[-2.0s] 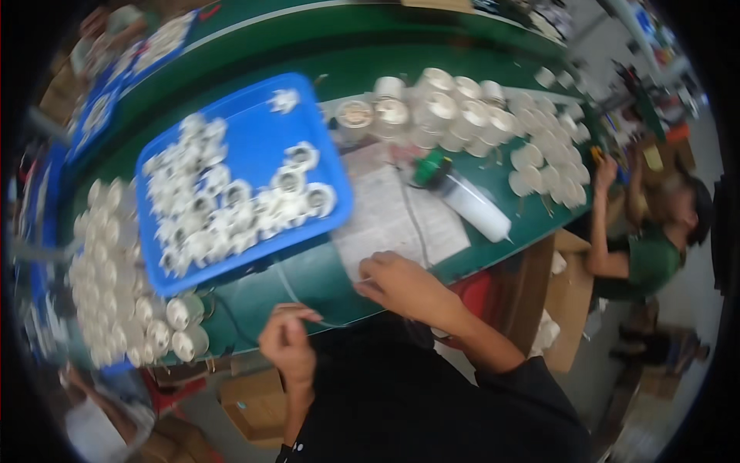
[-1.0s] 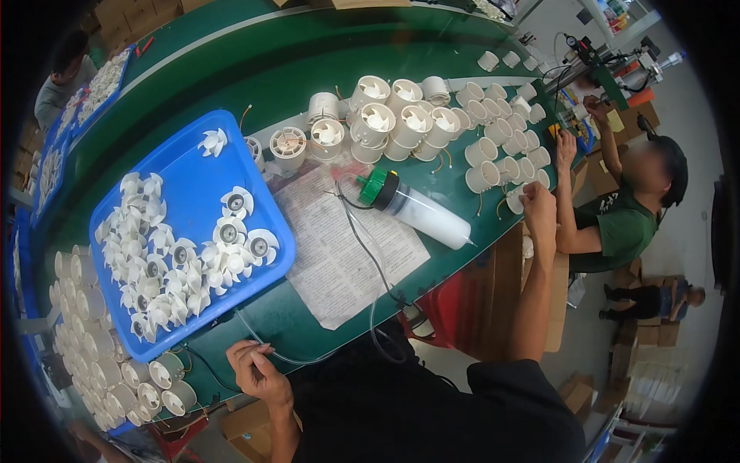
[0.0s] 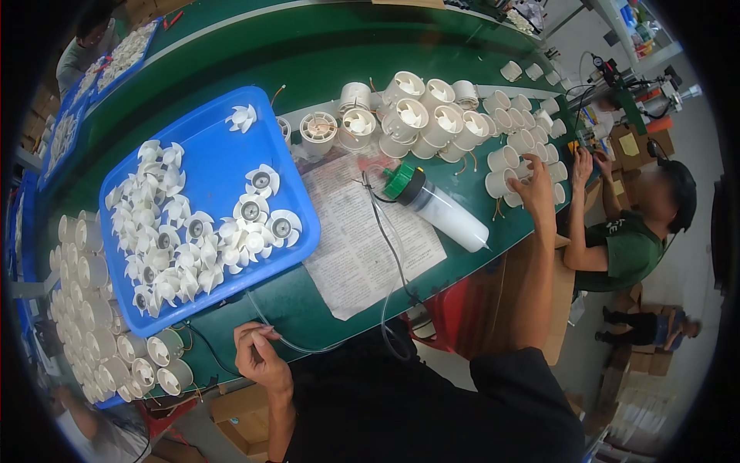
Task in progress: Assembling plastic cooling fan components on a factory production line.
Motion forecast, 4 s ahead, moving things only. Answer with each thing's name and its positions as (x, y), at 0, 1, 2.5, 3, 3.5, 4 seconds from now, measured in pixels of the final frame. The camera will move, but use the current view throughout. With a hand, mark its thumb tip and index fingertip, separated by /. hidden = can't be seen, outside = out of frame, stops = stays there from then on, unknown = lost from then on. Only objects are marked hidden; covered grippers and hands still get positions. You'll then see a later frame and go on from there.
green-capped grease dispenser: (437, 208) (437, 208) (437, 208) (437, 208) (490, 165) (501, 155)
left hand: (257, 330)/(268, 332) (305, 346)/(304, 344) (325, 338)/(331, 338) (422, 329)/(344, 296) (421, 312)/(376, 272) (416, 319)/(374, 286)
right hand: (509, 180)/(525, 156) (519, 185)/(518, 168) (591, 169)/(587, 147) (398, 294)/(382, 282) (477, 225)/(494, 186) (473, 207)/(484, 160)

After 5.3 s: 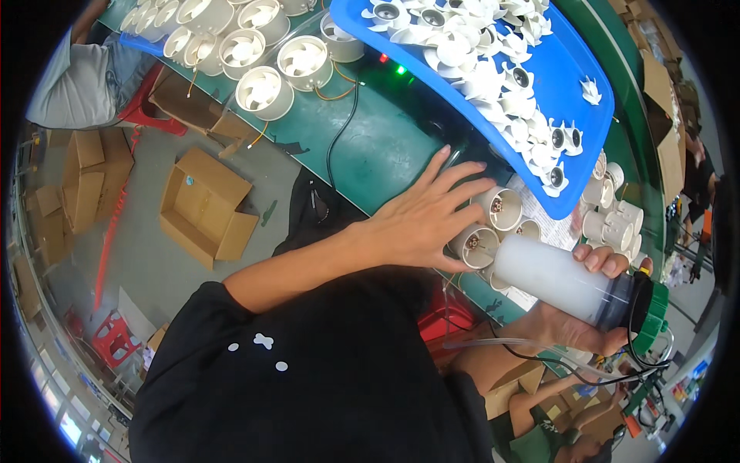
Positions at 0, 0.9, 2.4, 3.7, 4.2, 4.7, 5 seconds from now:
green-capped grease dispenser: (575, 286) (564, 280) (580, 274) (576, 272) (577, 273) (589, 305) (585, 294)
right hand: (622, 360)/(638, 262) (615, 351)/(608, 262) (611, 361)/(618, 269) (613, 350)/(614, 261) (616, 352)/(615, 263) (613, 384)/(629, 307) (610, 373)/(618, 293)

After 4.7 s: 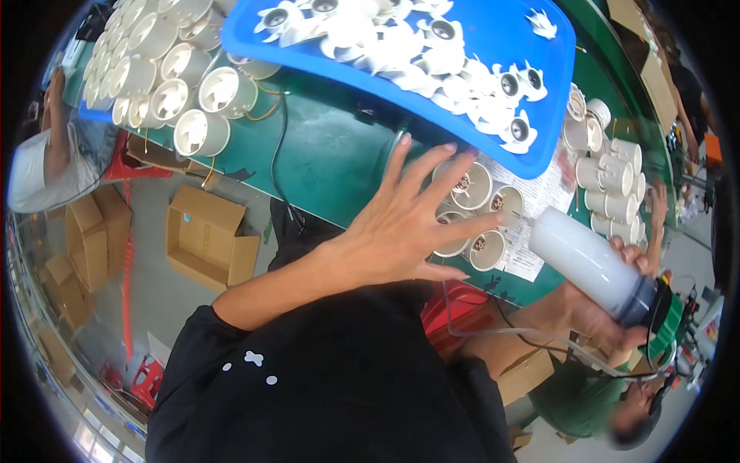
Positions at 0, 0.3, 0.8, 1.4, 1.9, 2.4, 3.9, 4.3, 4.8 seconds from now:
green-capped grease dispenser: (599, 273) (593, 262) (591, 256) (592, 258) (592, 261) (573, 304) (586, 313) hidden hidden
white cylindrical fan housing: (450, 231) (450, 231) (450, 231) (450, 231) (450, 231) (450, 231) (450, 231) (450, 231) (438, 211)
left hand: (452, 274)/(500, 223) (461, 270)/(499, 226) (461, 269)/(499, 227) (461, 270)/(499, 227) (461, 271)/(500, 226) (473, 276)/(498, 227) (485, 281)/(514, 220) (452, 251)/(449, 200) (437, 239)/(440, 180)
right hand: (635, 361)/(645, 269) (631, 349)/(631, 255) (633, 339)/(630, 247) (639, 342)/(632, 246) (638, 343)/(633, 248) (611, 394)/(641, 306) (614, 381)/(630, 324) (571, 253)/(606, 241) (551, 230)/(590, 224)

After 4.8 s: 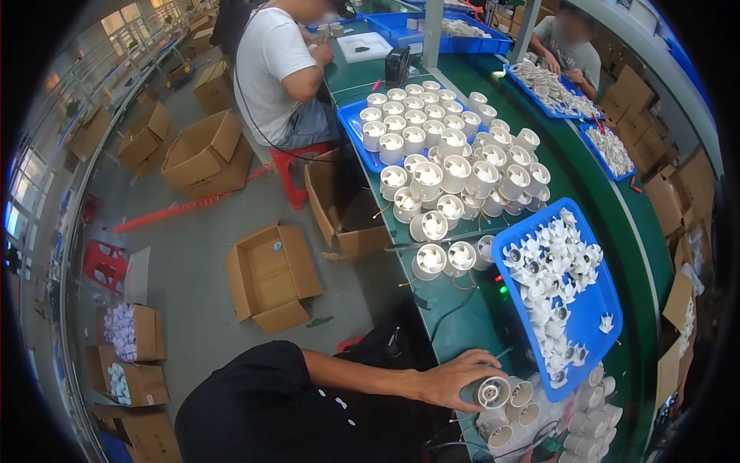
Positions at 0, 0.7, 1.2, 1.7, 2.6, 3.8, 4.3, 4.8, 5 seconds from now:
green-capped grease dispenser: hidden outside hidden hidden (554, 460) stops
white cylindrical fan housing: (491, 392) (487, 366) (480, 366) (477, 359) (479, 367) (499, 385) (498, 379) (363, 115) (341, 103)
white fan impeller: (606, 323) (606, 323) (606, 323) (598, 316) (603, 329) (498, 386) (503, 378) (366, 111) (343, 98)
left hand: (473, 410)/(502, 378) (481, 389)/(500, 348) (472, 384)/(490, 350) (466, 374)/(483, 341) (467, 382)/(487, 351) (478, 394)/(513, 368) (484, 397)/(498, 380) (371, 133)/(359, 108) (350, 114)/(344, 91)
right hand: (533, 443)/(561, 448) outside (572, 353)/(574, 334) (594, 325)/(603, 317) (593, 350)/(595, 350) (530, 402)/(518, 418) (542, 426)/(527, 436) (537, 420)/(524, 435) (532, 415)/(519, 432)

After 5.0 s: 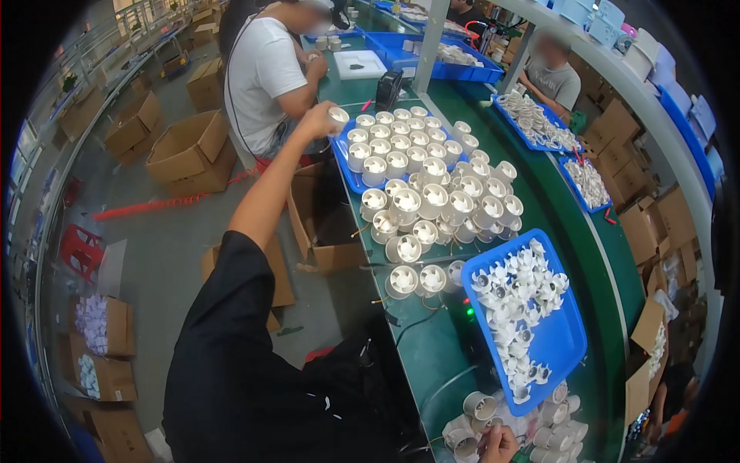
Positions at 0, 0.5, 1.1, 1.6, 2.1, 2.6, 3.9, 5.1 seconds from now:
white cylindrical fan housing: (336, 119) (351, 129) hidden hidden hidden hidden hidden hidden
white cylindrical fan housing: (480, 406) (480, 406) (480, 406) (468, 403) (458, 381) (458, 383) (460, 386) (456, 403)
white fan impeller: (339, 115) (352, 125) hidden hidden hidden hidden hidden hidden
white fan impeller: (545, 372) (545, 372) (545, 372) (545, 372) (544, 374) hidden (514, 370) (458, 407)
left hand: (343, 131)/(340, 107) (348, 129)/(351, 109) (431, 397)/(451, 387) (450, 413)/(476, 391) (445, 396)/(464, 366) (446, 398)/(465, 368) (448, 404)/(471, 370) (438, 412)/(471, 390)
right hand: (498, 425)/(485, 440) (494, 433)/(482, 445) (477, 438)/(476, 439) (480, 436)/(480, 436) (550, 372)/(549, 374) (545, 358)/(548, 362) (516, 389)/(517, 390) (469, 408)/(471, 409)

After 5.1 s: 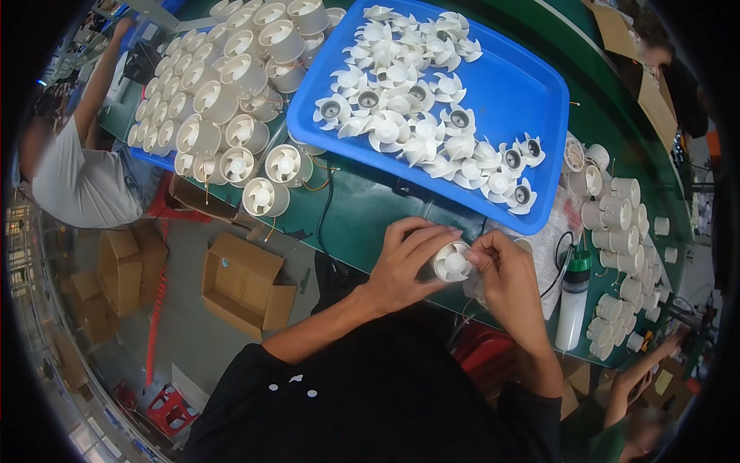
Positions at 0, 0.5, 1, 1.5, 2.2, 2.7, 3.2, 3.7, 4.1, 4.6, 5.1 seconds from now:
white cylindrical fan housing: (450, 262) (452, 263) (452, 260) (284, 233) hidden hidden hidden hidden hidden hidden hidden
white cylindrical fan housing: (497, 295) (497, 295) (497, 295) (497, 295) (497, 295) (497, 295) (445, 277) (432, 254) (435, 254) (442, 253) (441, 253)
white fan impeller: (456, 264) (456, 263) (454, 260) (286, 229) hidden hidden hidden hidden hidden hidden hidden
white fan impeller: (469, 50) (469, 50) (469, 50) (469, 50) (469, 50) (469, 50) (469, 50) (469, 50) (465, 48) (517, 138) (492, 234)
left hand: (446, 277)/(454, 233) (449, 281)/(457, 234) (449, 278)/(453, 233) (321, 252)/(251, 201) (138, 129)/(124, 134) (437, 306)/(449, 271) (438, 288)/(446, 253) (433, 271)/(437, 225) (432, 273)/(438, 224) (440, 275)/(442, 223) (443, 274)/(441, 222)
right hand: (470, 255)/(475, 254) (477, 259)/(482, 257) (466, 269)/(474, 274) (502, 267)/(507, 278) (494, 295)/(495, 298) (513, 310)/(533, 299) (524, 290)/(535, 283) (491, 58)/(496, 67) (471, 50)/(477, 58) (531, 165)/(535, 158) (504, 251)/(510, 245)

